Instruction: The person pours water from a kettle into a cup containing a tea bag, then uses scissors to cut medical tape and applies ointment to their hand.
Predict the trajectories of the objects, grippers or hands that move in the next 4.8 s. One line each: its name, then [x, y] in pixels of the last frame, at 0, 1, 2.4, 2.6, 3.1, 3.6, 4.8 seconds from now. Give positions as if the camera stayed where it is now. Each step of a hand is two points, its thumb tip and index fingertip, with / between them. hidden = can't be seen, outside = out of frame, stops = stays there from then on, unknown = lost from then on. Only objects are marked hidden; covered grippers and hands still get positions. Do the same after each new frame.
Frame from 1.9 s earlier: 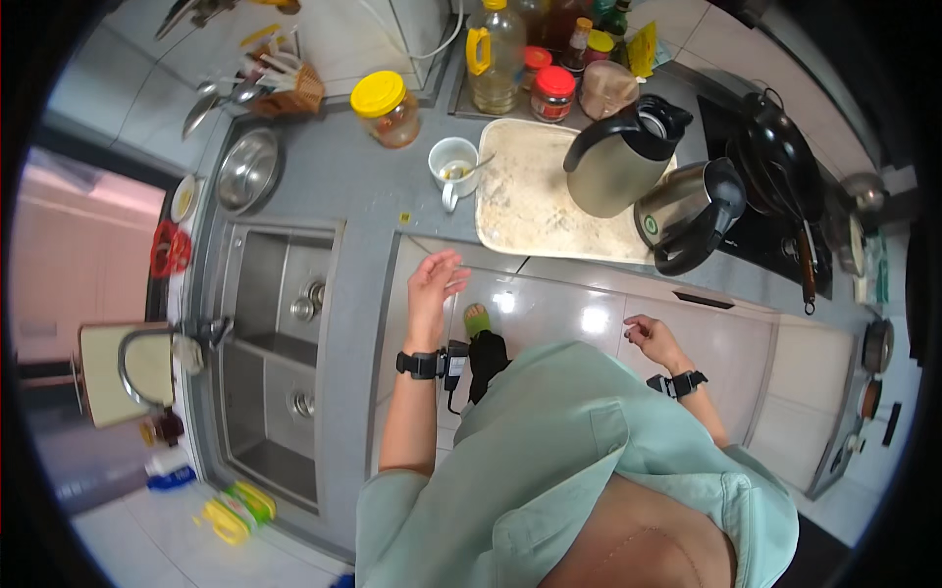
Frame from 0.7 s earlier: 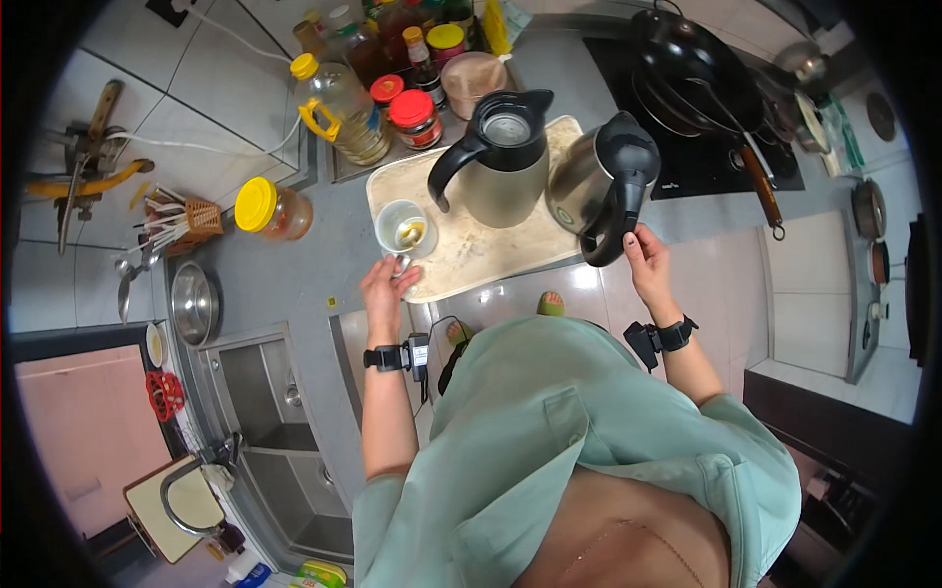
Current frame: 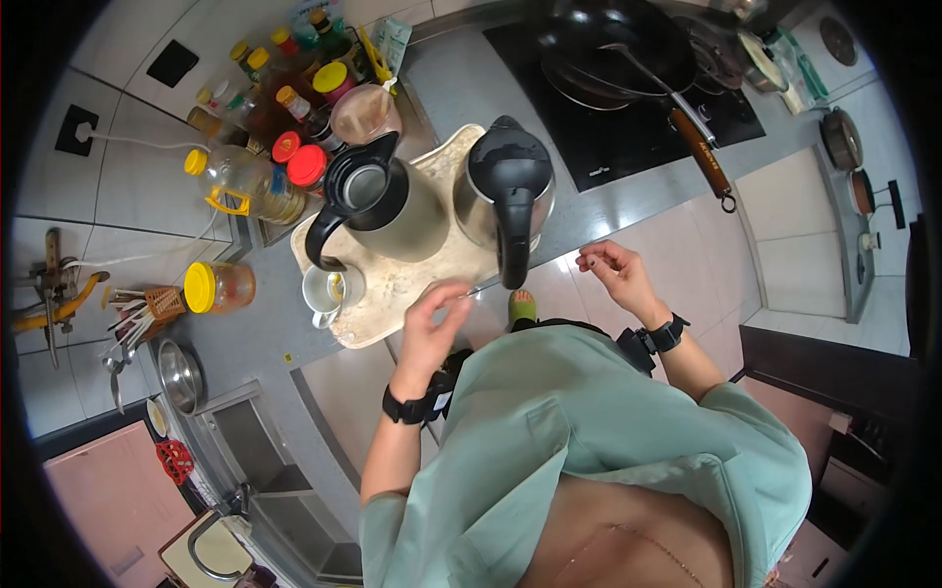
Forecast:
steel electric kettle with black handle: [505, 191] [505, 199] [271, 390] [272, 377] [277, 363] stops
left hand: [461, 297]/[464, 290] [503, 264]/[489, 260] [260, 436]/[250, 426] [256, 418]/[248, 408] [255, 389]/[248, 379] stops
right hand: [588, 257]/[581, 251] [653, 274]/[647, 272] [350, 303]/[343, 284] [352, 285]/[354, 276] [346, 285]/[344, 275] stops

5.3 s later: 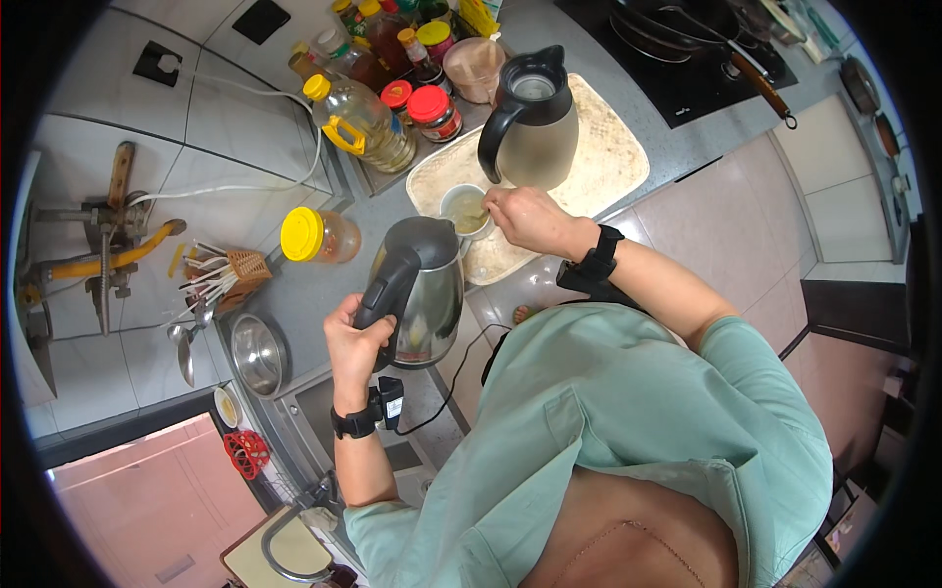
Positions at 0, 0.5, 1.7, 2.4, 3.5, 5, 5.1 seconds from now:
steel electric kettle with black handle: [418, 291] [419, 290] [419, 290] [415, 286] [326, 291] [572, 131] [571, 133]
beige thermos jug with black top: [531, 123] [531, 123] [531, 123] [531, 123] [538, 117] [580, 102] [580, 102]
left hand: [389, 315]/[383, 303] [392, 313]/[384, 301] [394, 311]/[386, 301] [384, 343]/[374, 325] [282, 402]/[266, 367] [561, 166]/[511, 142] [561, 166]/[517, 142]
right hand: [489, 204]/[489, 203] [487, 202]/[487, 198] [488, 207]/[489, 203] [605, 216]/[602, 212] [505, 175]/[485, 137] [710, 190]/[708, 195] [711, 192]/[709, 196]

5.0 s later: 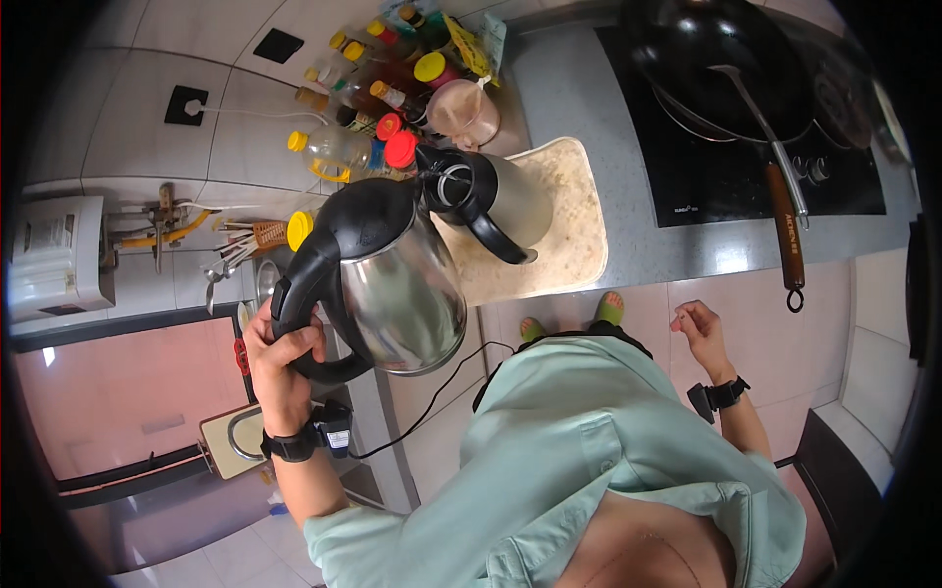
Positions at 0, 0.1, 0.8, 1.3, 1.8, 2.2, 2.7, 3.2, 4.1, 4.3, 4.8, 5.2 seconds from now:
left hand: [306, 334]/[307, 299] [308, 333]/[310, 299] [277, 291]/[314, 295] [272, 282]/[310, 296] [275, 275]/[311, 291] [273, 269]/[310, 287] [272, 261]/[311, 282] [272, 255]/[308, 278] [272, 246]/[305, 270] [273, 241]/[305, 268] [272, 237]/[303, 263] [271, 233]/[302, 263]
right hand: [679, 310]/[677, 312] [681, 312]/[679, 314] [678, 310]/[676, 310] [675, 316]/[675, 316] [668, 320]/[669, 318] stops

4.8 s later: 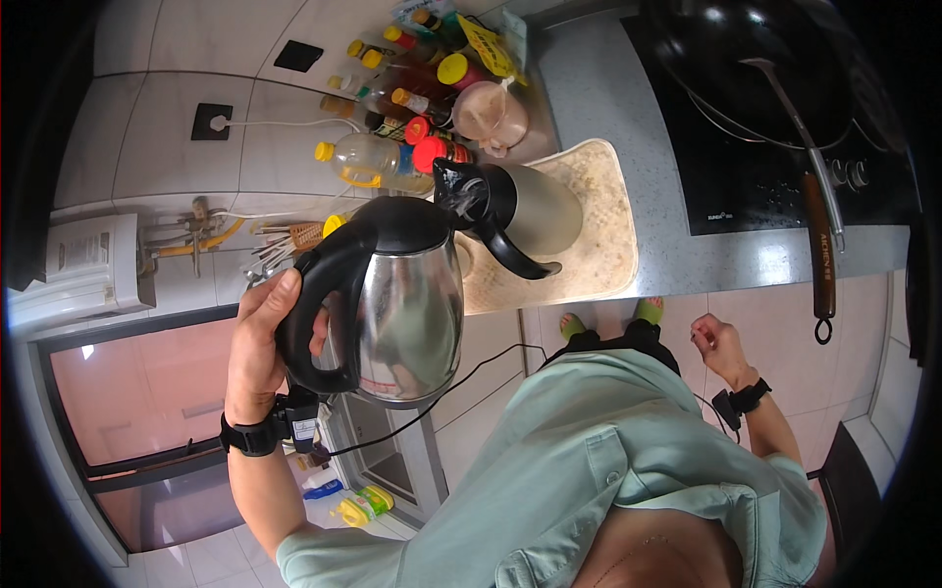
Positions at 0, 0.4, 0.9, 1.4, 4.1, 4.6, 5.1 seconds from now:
left hand: [289, 266]/[322, 286] [288, 262]/[321, 286] [287, 253]/[316, 280] [287, 247]/[316, 277] [294, 212]/[319, 257] [296, 204]/[318, 251] [301, 191]/[317, 244]

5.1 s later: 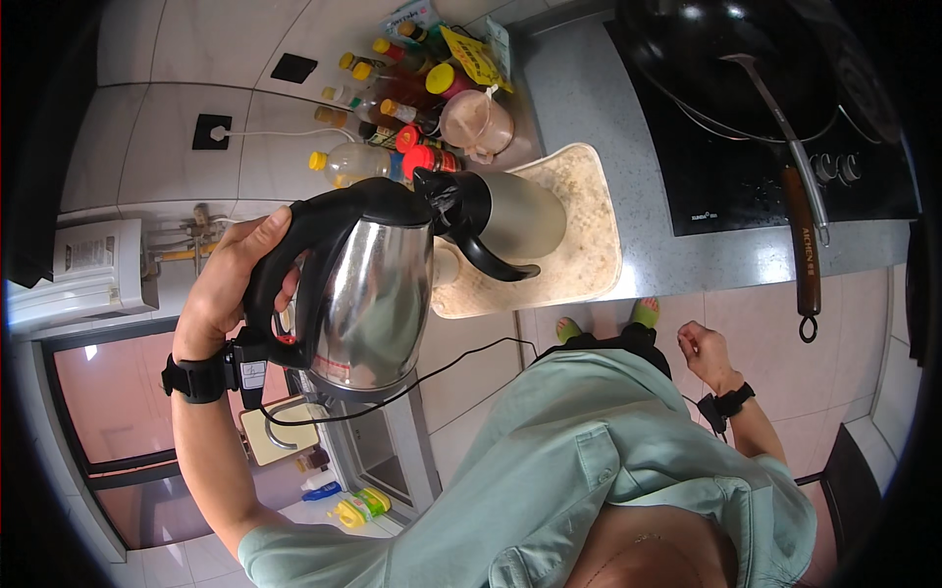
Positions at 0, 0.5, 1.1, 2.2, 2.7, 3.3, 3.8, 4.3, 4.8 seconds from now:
steel electric kettle with black handle: [356, 287] [356, 283] [353, 280] [350, 273] [348, 273] [349, 269] [349, 265] [351, 264] [341, 267]
left hand: [284, 200]/[300, 248] [286, 193]/[301, 243] [287, 185]/[303, 239] [296, 180]/[302, 232] [305, 170]/[307, 226] [313, 165]/[311, 222] [320, 158]/[317, 215] [322, 161]/[306, 224] [310, 171]/[288, 230]

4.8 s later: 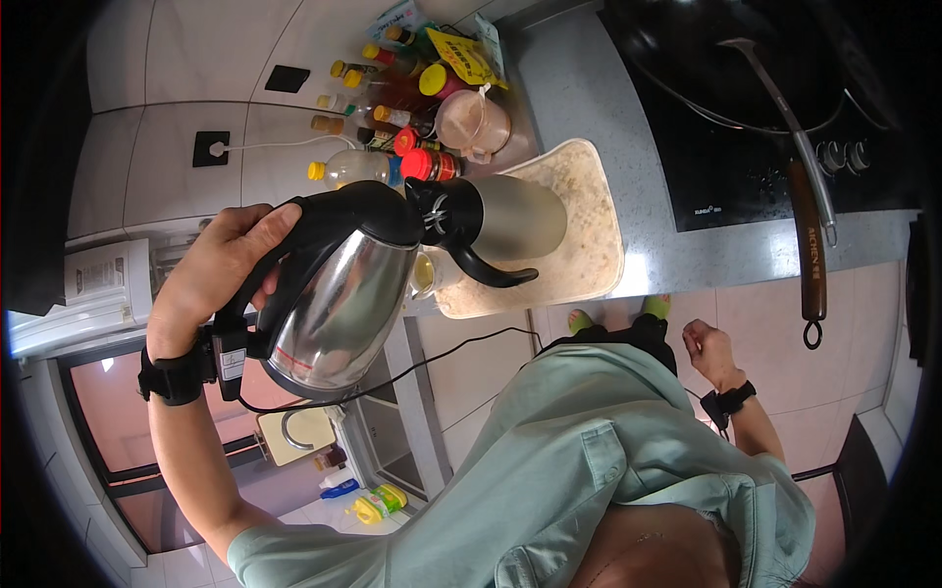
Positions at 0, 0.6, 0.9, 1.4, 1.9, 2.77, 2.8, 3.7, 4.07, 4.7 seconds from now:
steel electric kettle with black handle: [333, 288] [325, 285] [328, 282] [331, 283] [331, 287] [369, 381] [377, 392] [645, 494] [795, 530] hidden
left hand: [293, 200]/[281, 254] [307, 209]/[279, 253] [316, 213]/[280, 254] [329, 216]/[292, 245] [330, 219]/[293, 247] [270, 408]/[294, 384] [287, 425]/[304, 402] [606, 501]/[602, 486] [783, 535]/[787, 524] unknown
right hand: [687, 332]/[689, 330] [686, 335]/[689, 332] [686, 334]/[689, 331] [686, 333]/[689, 330] [686, 335]/[688, 332] [671, 399]/[676, 393] [665, 406]/[670, 399] [698, 518]/[704, 514] [773, 543]/[773, 531] unknown

